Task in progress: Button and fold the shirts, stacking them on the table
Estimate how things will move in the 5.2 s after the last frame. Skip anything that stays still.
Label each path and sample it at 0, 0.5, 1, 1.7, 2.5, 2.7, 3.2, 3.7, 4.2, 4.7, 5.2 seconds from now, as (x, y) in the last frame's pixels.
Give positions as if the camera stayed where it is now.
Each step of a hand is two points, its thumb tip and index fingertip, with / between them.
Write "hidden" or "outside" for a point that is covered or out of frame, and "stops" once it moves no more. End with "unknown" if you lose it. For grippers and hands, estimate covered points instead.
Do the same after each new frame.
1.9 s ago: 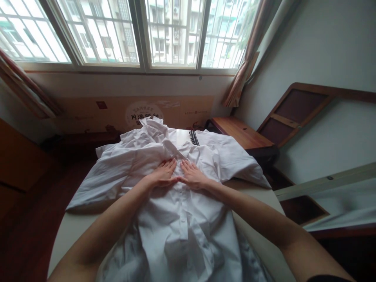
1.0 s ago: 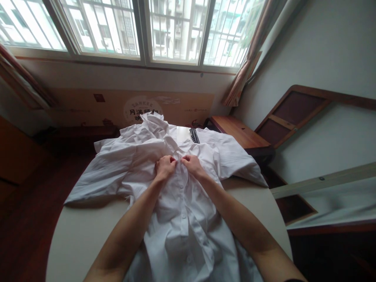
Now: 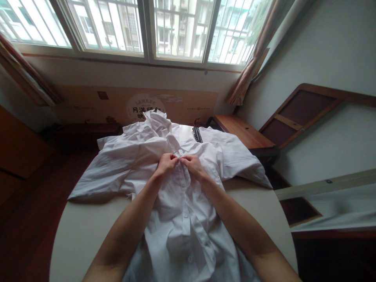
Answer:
left hand: (178, 159)/(177, 161) (178, 161)/(177, 162) (178, 160)/(176, 162) (176, 159)/(176, 162) (175, 158)/(176, 158) (174, 158)/(176, 159) (176, 159)/(177, 156) (176, 158)/(175, 155) (177, 157)/(173, 156) (177, 156)/(170, 155) (178, 156)/(170, 157)

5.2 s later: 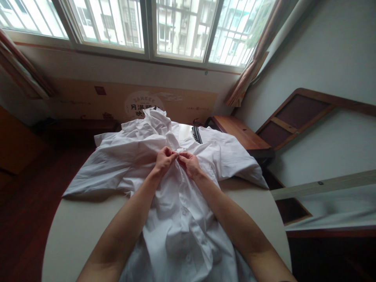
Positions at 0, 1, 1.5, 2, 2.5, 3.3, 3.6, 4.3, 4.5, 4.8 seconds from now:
white button-up shirt: (181, 190) (181, 190) (181, 190) (182, 196) (184, 199) (185, 203) stops
left hand: (178, 154)/(170, 155) (179, 155)/(169, 153) (176, 156)/(171, 157) (185, 182)/(187, 170) (177, 202)/(185, 186) (181, 181)/(179, 163) (180, 184)/(179, 184) stops
right hand: (177, 156)/(180, 155) (178, 157)/(178, 157) (175, 154)/(178, 157) (211, 170)/(212, 161) (232, 159)/(226, 159) (190, 196)/(186, 186) (184, 181)/(189, 181) (184, 183)/(182, 180) stops

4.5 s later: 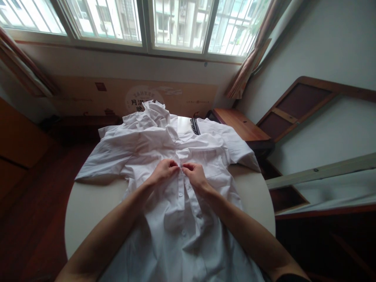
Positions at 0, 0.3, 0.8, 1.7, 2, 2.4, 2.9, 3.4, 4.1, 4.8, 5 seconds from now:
white button-up shirt: (182, 185) (182, 185) (182, 185) (181, 186) (181, 186) (181, 186) (180, 186) (181, 186) (181, 173) (177, 171) (177, 173)
left hand: (178, 168)/(178, 171) (177, 168)/(178, 172) (176, 168)/(176, 172) (177, 166)/(175, 165) (176, 166)/(175, 166) (175, 167)/(175, 166) (174, 167)/(175, 162) (152, 133)/(148, 125) (124, 104)/(120, 107) (175, 168)/(175, 152) (174, 177)/(174, 160)
right hand: (182, 168)/(179, 167) (182, 169)/(178, 167) (183, 168)/(178, 169) (178, 168)/(177, 169) (179, 168)/(178, 170) (179, 168)/(178, 170) (189, 161)/(188, 158) (208, 143)/(212, 134) unknown

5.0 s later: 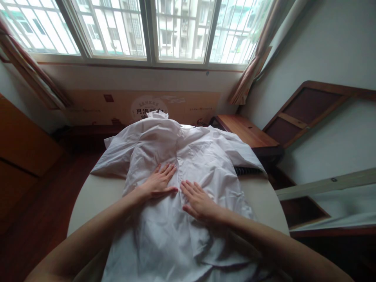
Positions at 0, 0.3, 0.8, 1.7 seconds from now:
left hand: (177, 189)/(177, 170) (176, 191)/(177, 169) (174, 187)/(178, 183) (181, 181)/(179, 181)
right hand: (182, 207)/(179, 187) outside/(173, 260) (176, 178)/(182, 180) (186, 181)/(183, 181)

